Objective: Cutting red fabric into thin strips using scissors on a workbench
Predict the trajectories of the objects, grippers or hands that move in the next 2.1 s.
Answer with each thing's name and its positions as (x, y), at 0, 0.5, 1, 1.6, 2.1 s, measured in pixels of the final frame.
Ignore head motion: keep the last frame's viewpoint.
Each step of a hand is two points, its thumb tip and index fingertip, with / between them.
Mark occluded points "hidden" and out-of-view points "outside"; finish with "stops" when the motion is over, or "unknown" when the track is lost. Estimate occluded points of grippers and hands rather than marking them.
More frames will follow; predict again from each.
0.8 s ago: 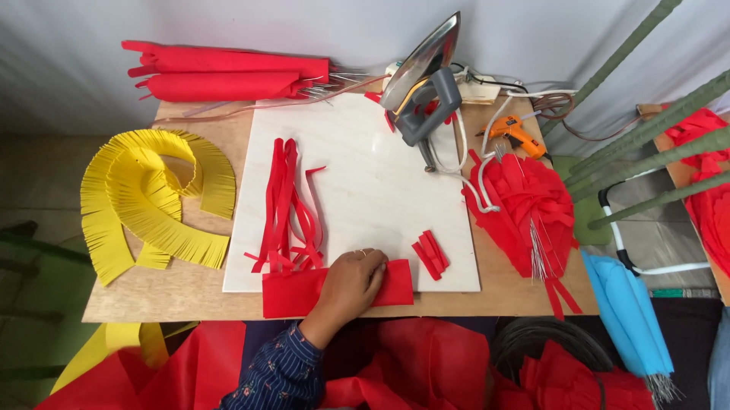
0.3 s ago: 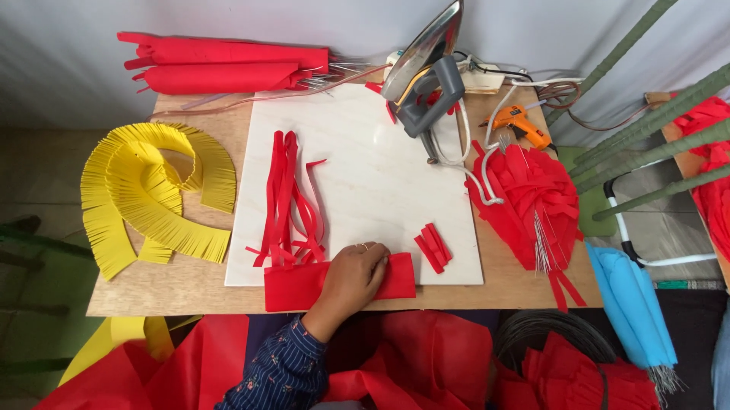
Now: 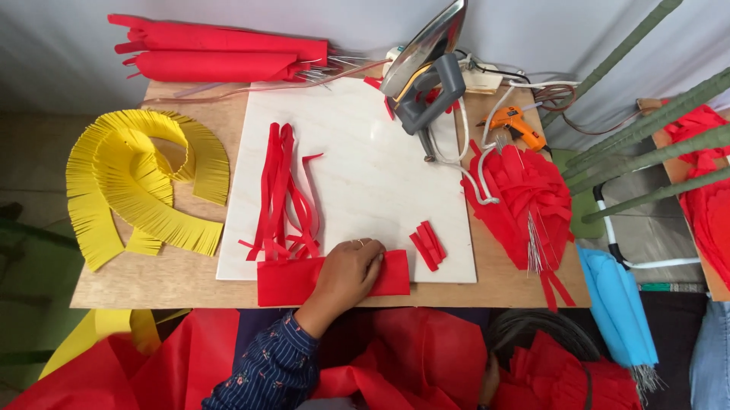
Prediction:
black-handled scissors: hidden (573, 369) (417, 345) (407, 320) (409, 315)
right hand: (503, 396)/(503, 394) (552, 380)/(544, 354) (405, 378)/(401, 343) (391, 343)/(393, 329) (392, 341)/(395, 327)

